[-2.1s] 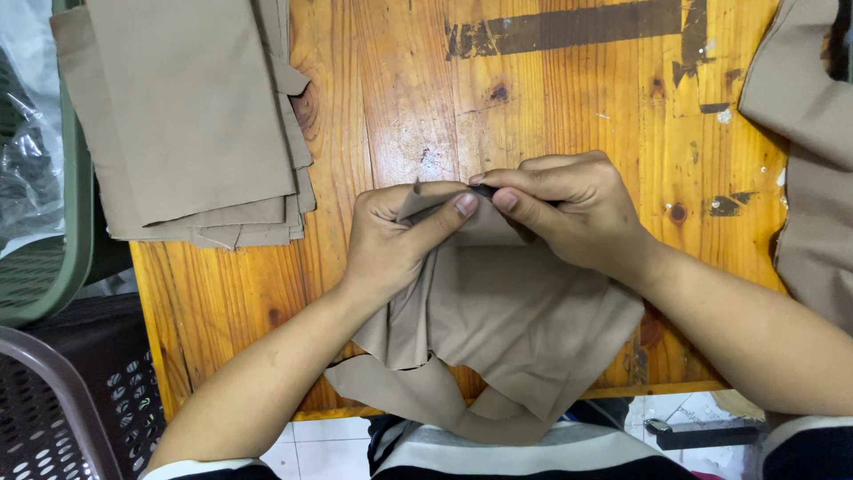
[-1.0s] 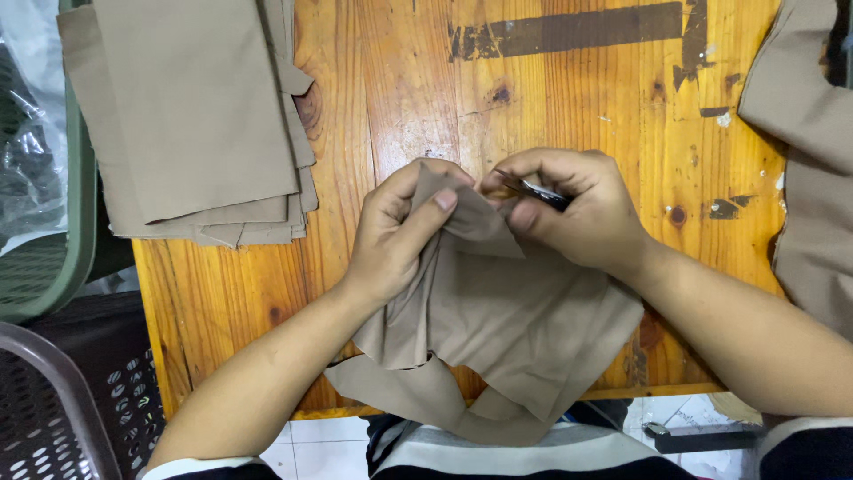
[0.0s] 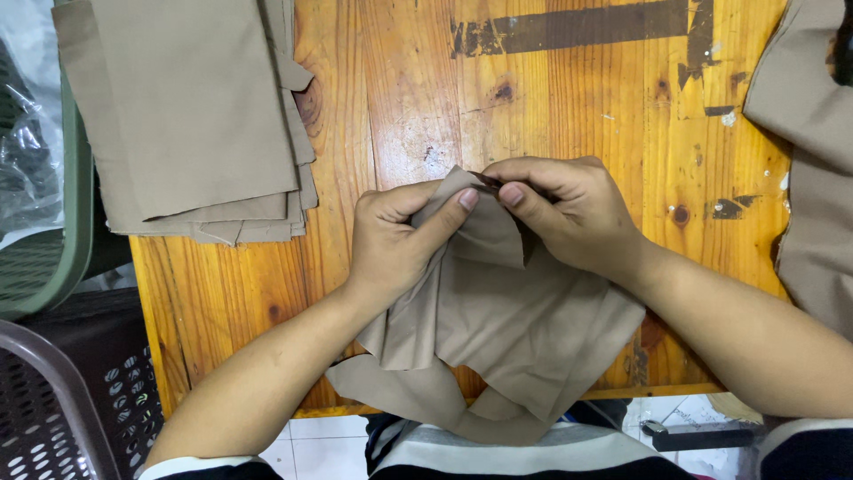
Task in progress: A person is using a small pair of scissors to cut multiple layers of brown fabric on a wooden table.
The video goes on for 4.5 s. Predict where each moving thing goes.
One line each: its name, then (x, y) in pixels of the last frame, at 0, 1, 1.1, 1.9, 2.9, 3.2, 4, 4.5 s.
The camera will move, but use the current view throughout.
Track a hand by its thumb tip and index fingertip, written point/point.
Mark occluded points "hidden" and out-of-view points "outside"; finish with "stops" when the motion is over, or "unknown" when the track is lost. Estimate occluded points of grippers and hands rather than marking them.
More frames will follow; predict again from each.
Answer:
small black thread snips: (493, 184) (604, 144) (607, 134) (590, 183) (610, 144) (524, 153) (485, 190) (481, 192)
long brown fabric piece: (493, 313) (444, 254) (426, 246) (406, 259) (412, 263) (424, 264) stops
left hand: (475, 197)/(477, 185) (246, 85)/(254, 96) (205, 76)/(218, 120) (461, 201)/(421, 98) (474, 216)/(466, 178) (468, 208)/(465, 194) stops
right hand: (512, 175)/(487, 179) (556, 172)/(558, 169) (561, 154)/(562, 151) (547, 210)/(547, 210) (571, 154)/(560, 128) (520, 167)/(501, 131) (487, 198)/(479, 182) (484, 200)/(476, 187)

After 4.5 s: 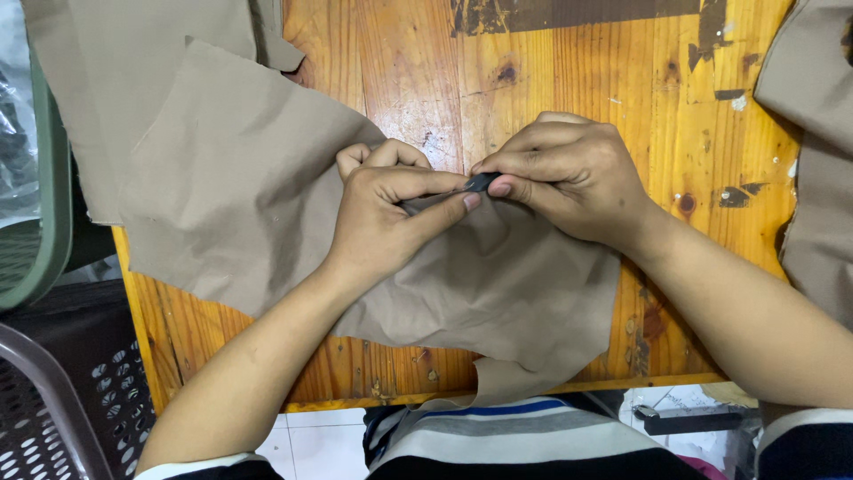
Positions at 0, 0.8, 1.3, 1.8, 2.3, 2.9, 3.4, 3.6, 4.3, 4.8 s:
small black thread snips: (484, 180) (490, 174) (479, 183) (476, 186) (478, 183) (467, 187) (471, 180) (518, 177) (529, 186) (529, 168)
left hand: (476, 199)/(473, 181) (473, 198)/(470, 180) (475, 197)/(471, 182) (471, 196)/(471, 179) (475, 197)/(474, 182) (475, 195)/(471, 184) (478, 197)/(474, 183) (473, 192)/(470, 186) (443, 157)/(458, 161) (447, 170)/(452, 174)
right hand: (487, 188)/(478, 174) (493, 178)/(484, 164) (482, 191)/(474, 174) (480, 194)/(473, 173) (482, 186)/(476, 179) (473, 196)/(463, 175) (476, 183)/(469, 176) (495, 221)/(478, 162) (484, 183)/(489, 184) (523, 201)/(497, 115)

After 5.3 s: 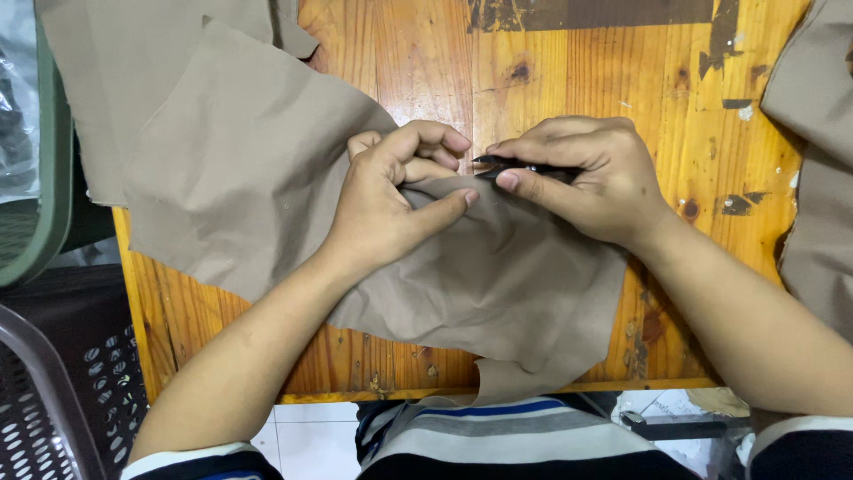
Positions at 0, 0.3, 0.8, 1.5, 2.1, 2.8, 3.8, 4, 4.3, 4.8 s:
small black thread snips: (520, 167) (513, 173) (506, 175) (518, 172) (639, 164) (661, 170) (560, 155) (534, 154) (623, 96) (618, 84)
long brown fabric piece: (424, 256) (425, 258) (424, 259) (429, 258) (415, 254) (407, 242) (412, 216) (377, 218) (375, 210) (365, 208)
left hand: (476, 193)/(461, 149) (481, 194)/(477, 121) (484, 190)/(482, 138) (487, 191)/(482, 135) (435, 190)/(438, 191) (386, 186)/(385, 176) (402, 143)/(387, 136) (473, 218)/(456, 127) (483, 218)/(475, 125) (475, 208)/(459, 119)
right hand: (499, 180)/(489, 153) (495, 186)/(487, 160) (491, 184)/(485, 167) (498, 180)/(490, 167) (566, 194)/(577, 181) (602, 229)/(600, 225) (500, 163)/(529, 121) (495, 157)/(505, 119) (586, 79)/(571, 79) (597, 72)/(597, 67)

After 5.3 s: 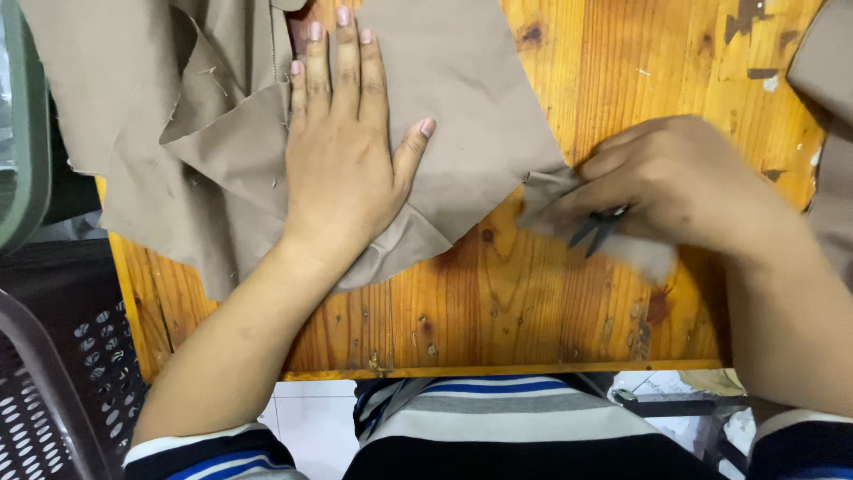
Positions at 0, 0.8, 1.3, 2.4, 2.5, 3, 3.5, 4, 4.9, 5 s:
small black thread snips: (600, 225) (650, 96) (653, 126) (736, 118) (739, 125) (702, 135) (632, 151) (626, 151) stops
long brown fabric piece: (346, 153) (390, 139) (487, 150) (502, 221) (502, 219) (483, 193) (486, 223) (486, 227) (493, 224) (492, 225)
left hand: (431, 119)/(367, 33) (536, 134)/(502, 79) outside (551, 171)/(513, 55) (560, 185)/(526, 56) (555, 208)/(499, 103) (545, 178)/(494, 112) (536, 173)/(464, 76) (545, 169)/(486, 114) (546, 167)/(487, 117)
right hand: (580, 231)/(563, 219) (655, 61)/(649, 52) (588, 151)/(564, 115) (626, 164)/(633, 109) (625, 167)/(649, 115) (610, 173)/(670, 157) (592, 163)/(585, 132) (595, 173)/(595, 136) (591, 169)/(591, 142) (594, 167)/(588, 141)

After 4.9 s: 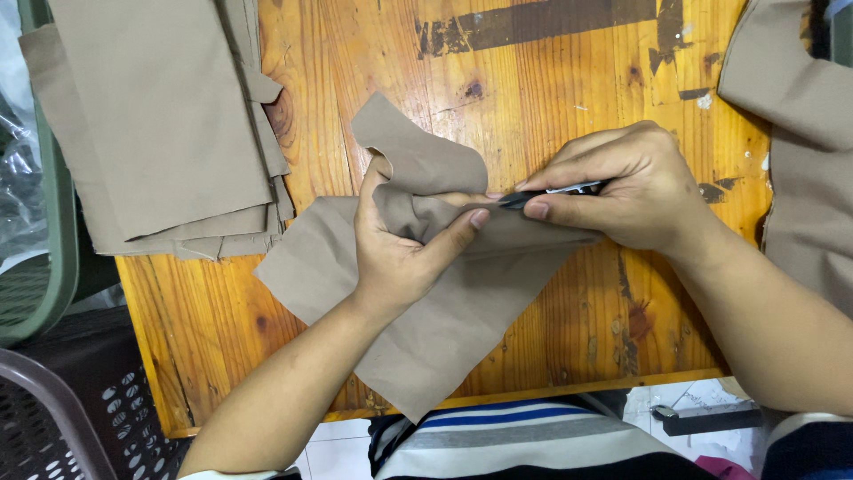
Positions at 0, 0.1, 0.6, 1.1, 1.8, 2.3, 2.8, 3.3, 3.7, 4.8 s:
small black thread snips: (549, 193) (549, 193) (550, 191) (538, 196) (535, 193) (529, 195) (526, 196) (524, 195) (532, 182) (525, 183)
left hand: (480, 220)/(421, 180) (481, 218)/(422, 183) (479, 220)/(419, 179) (481, 224)/(421, 194) (485, 221)/(421, 194) (487, 224)/(424, 191) (490, 222)/(428, 190) (491, 223)/(429, 190) (455, 207)/(406, 173) (475, 210)/(423, 174)
right hand: (525, 214)/(521, 190) (527, 212)/(519, 189) (525, 210)/(522, 188) (517, 219)/(506, 189) (513, 212)/(509, 193) (506, 214)/(499, 192) (503, 224)/(497, 192) (504, 217)/(500, 195) (508, 205)/(508, 175) (505, 203)/(501, 179)

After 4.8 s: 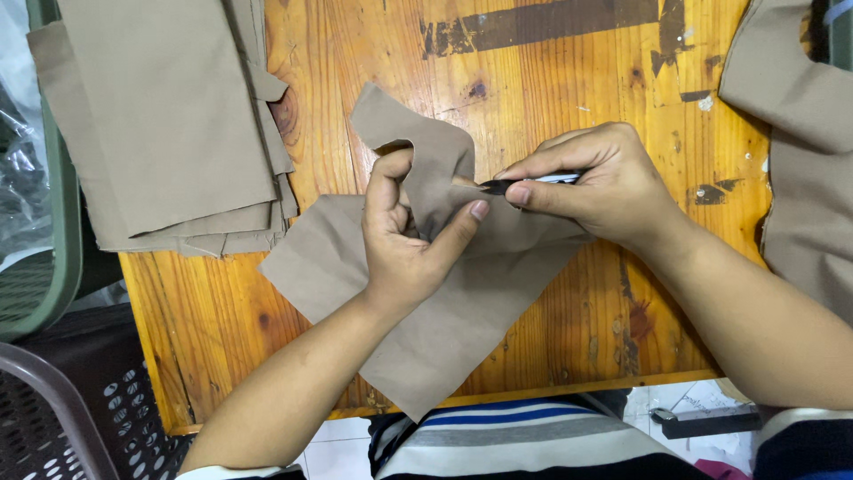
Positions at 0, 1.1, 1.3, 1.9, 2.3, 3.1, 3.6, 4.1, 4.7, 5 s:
small black thread snips: (528, 181) (530, 182) (509, 180) (563, 172) (619, 148) (523, 367) hidden hidden (598, 263) (643, 235)
long brown fabric piece: (446, 273) (445, 273) (447, 273) (444, 267) (432, 254) (378, 212) (517, 208) (489, 234) (460, 235) (476, 237)
left hand: (478, 207)/(427, 171) (468, 200)/(420, 166) (467, 200)/(421, 169) (447, 188)/(395, 153) (373, 157)/(308, 136) (154, 48)/outside (53, 158)/outside (147, 190)/(78, 164) (360, 320)/(357, 259) (366, 304)/(307, 259)
right hand: (508, 201)/(504, 177) (515, 199)/(505, 178) (516, 189)/(507, 177) (526, 210)/(534, 189) (577, 205)/(595, 166) (493, 366)/(486, 355) (791, 143)/(790, 159) (803, 163)/(838, 159) (586, 240)/(616, 245) (643, 223)/(665, 224)

